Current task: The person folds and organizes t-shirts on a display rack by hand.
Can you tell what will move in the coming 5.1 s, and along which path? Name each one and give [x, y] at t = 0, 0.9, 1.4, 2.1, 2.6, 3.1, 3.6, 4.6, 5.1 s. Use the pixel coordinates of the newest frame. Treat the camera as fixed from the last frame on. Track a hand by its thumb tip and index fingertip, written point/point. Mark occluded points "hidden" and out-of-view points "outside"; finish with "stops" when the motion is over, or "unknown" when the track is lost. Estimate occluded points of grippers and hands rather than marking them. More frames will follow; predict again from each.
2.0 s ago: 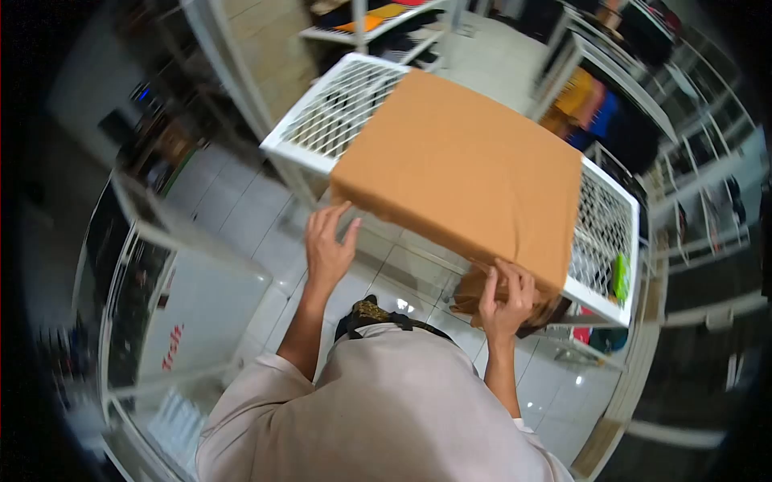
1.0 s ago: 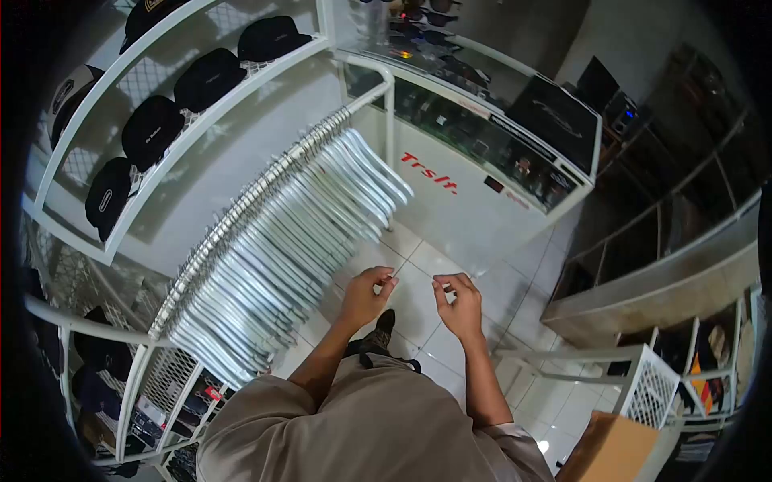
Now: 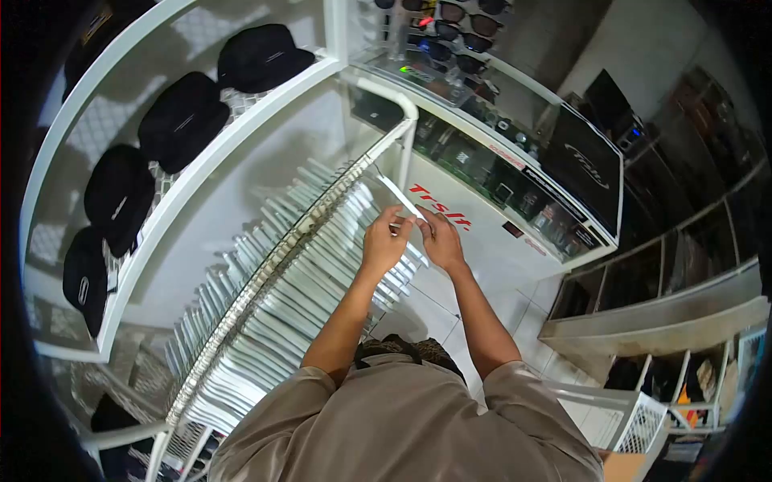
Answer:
tan t-shirt: [622, 468] [622, 468] [622, 468] [622, 468] [622, 468] outside outside hidden outside
white clothes hanger: [391, 186] [556, 390] outside outside outside outside outside hidden hidden
left hand: [413, 219]/[401, 209] [538, 390]/[557, 371] outside [574, 477]/[589, 477] [578, 476]/[583, 475] outside outside stops
right hand: [421, 222]/[418, 206] [535, 424]/[541, 413] outside outside outside outside outside outside outside

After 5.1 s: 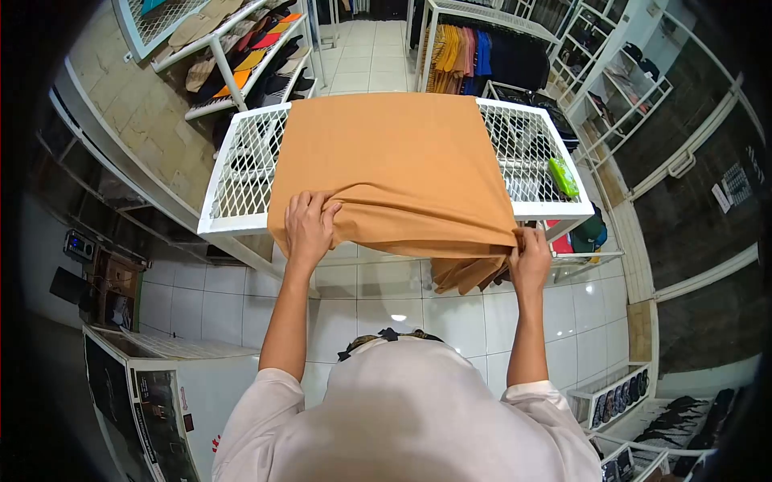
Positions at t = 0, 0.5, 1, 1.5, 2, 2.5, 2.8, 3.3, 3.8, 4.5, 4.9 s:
left hand: [336, 205]/[330, 195] [359, 206]/[345, 207] [353, 207]/[332, 191] [356, 182]/[344, 176] [354, 188]/[336, 168] [291, 229]/[292, 217] [285, 264]/[287, 262] [328, 211]/[323, 207] [340, 198]/[332, 189] [350, 183]/[333, 164] [300, 227]/[296, 210]
right hand: [518, 243]/[517, 232] [434, 205]/[440, 206] [439, 196]/[452, 178] [436, 169]/[442, 165] [435, 179]/[442, 164] [492, 220]/[488, 208] [501, 248]/[499, 244] [498, 203]/[502, 193] [466, 176]/[469, 171] [440, 174]/[454, 157] [476, 221]/[478, 201]

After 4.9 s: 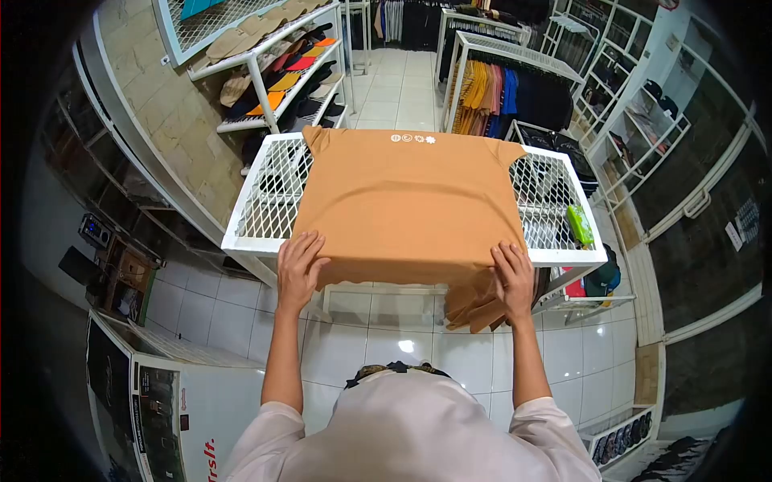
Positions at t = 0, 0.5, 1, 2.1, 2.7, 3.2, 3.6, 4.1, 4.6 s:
tan t-shirt: [409, 207] [411, 224] [411, 218] [410, 216] [411, 232] [406, 234] [394, 219] [400, 215] [401, 199]
white clothes hanger: hidden hidden hidden hidden [416, 158] [418, 156] [416, 155] [413, 151] [402, 91]
left hand: [324, 257]/[322, 240] [317, 297]/[317, 295] [364, 242]/[352, 231] [361, 216]/[344, 195] [357, 250]/[344, 236] [366, 224]/[354, 201] [367, 227]/[354, 202] [367, 231]/[356, 204] [364, 225]/[351, 198]
right hand: [493, 266]/[497, 246] [505, 298]/[509, 299] [454, 230]/[463, 229] [467, 213]/[483, 194] [475, 244]/[485, 233] [473, 223]/[494, 206] [447, 188]/[455, 183] [419, 139]/[428, 146] [406, 69]/[409, 76]

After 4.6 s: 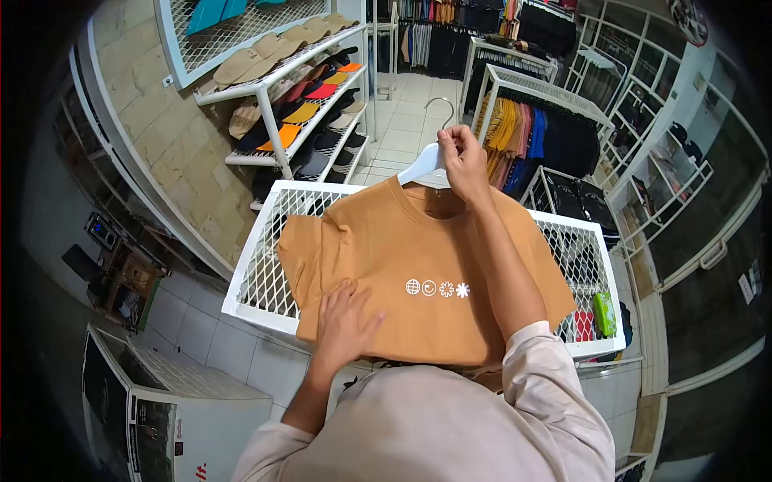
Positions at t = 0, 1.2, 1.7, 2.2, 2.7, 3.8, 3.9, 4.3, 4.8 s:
tan t-shirt: [422, 292] [483, 418] [506, 452] [514, 464] [511, 463] [518, 472] [524, 468] [532, 448] [543, 441]
white clothes hanger: [434, 160] [474, 366] [502, 401] [507, 404] [534, 418] [547, 421] [554, 417] [554, 397] [543, 410]
left hand: [378, 315]/[366, 282] [429, 403]/[415, 392] [482, 441]/[468, 440] [489, 440]/[475, 441] [508, 452]/[495, 445] [517, 451]/[521, 438] [545, 440]/[541, 429] [555, 403]/[544, 387] [554, 411]/[540, 402]
right hand: [441, 131]/[444, 139] [425, 396]/[435, 394] [517, 444]/[523, 449] [541, 449]/[534, 443] [549, 427]/[537, 427] [574, 412]/[584, 397] [579, 408]/[588, 397] [600, 381]/[610, 360] [601, 321]/[619, 299]

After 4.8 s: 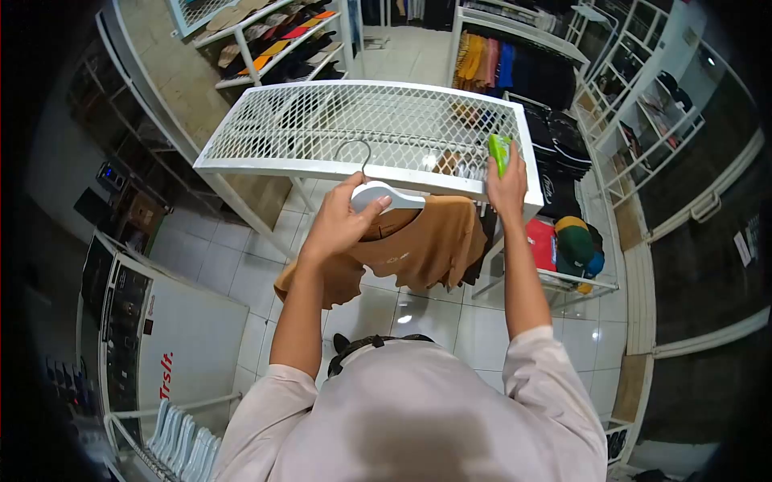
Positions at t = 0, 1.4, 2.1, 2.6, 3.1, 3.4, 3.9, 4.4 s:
tan t-shirt: [392, 251] [331, 271] [348, 272] [331, 271] [330, 255] [323, 247] [325, 251] [326, 266]
white clothes hanger: [375, 194] [307, 195] [321, 221] [316, 256] [318, 269] [315, 274] [316, 278] [311, 272]
green lint brush: [499, 154] [503, 249] [479, 265] [484, 258] [474, 244] [446, 229] [465, 236] [477, 241]
left hand: [388, 197]/[377, 190] [320, 195]/[315, 200] [339, 228]/[330, 218] [315, 258]/[334, 238] [309, 265]/[328, 257] [308, 270]/[326, 264] [307, 275]/[326, 270] [304, 270]/[322, 262]
right hand: [492, 160]/[514, 141] [485, 242]/[523, 243] [458, 260]/[506, 253] [469, 255]/[513, 243] [468, 244]/[497, 234] [429, 239]/[448, 216] [455, 239]/[477, 224] [462, 245]/[485, 230]

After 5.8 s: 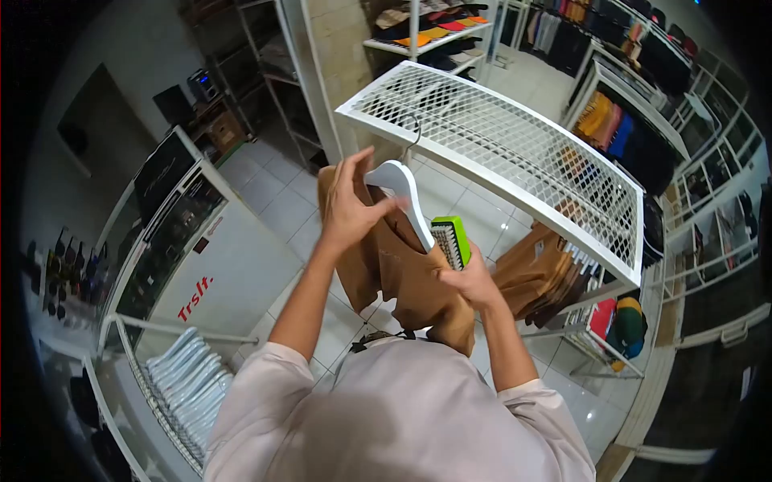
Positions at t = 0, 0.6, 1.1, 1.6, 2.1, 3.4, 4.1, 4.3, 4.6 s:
tan t-shirt: [396, 268] [329, 249] [345, 237] [383, 239] [418, 253] [516, 312] [524, 284] stops
white clothes hanger: [396, 180] [286, 175] [280, 192] [330, 181] [392, 175] [523, 274] [511, 307] stops
green lint brush: [452, 242] [361, 303] [450, 186] [487, 203] [544, 234] [593, 320] [627, 330] [585, 305] [615, 311]
left hand: [403, 196]/[377, 168] [289, 193]/[289, 195] [269, 194]/[281, 198] [321, 183]/[331, 187] [382, 177]/[389, 185] [523, 282]/[537, 276] [497, 289]/[526, 295] stops
right hand: [434, 274]/[436, 233] [359, 318]/[356, 283] [426, 192]/[456, 171] [467, 207]/[504, 189] [534, 231]/[559, 230] [576, 316]/[613, 313] [617, 324]/[637, 324] [571, 314]/[597, 295] [608, 308]/[628, 301]

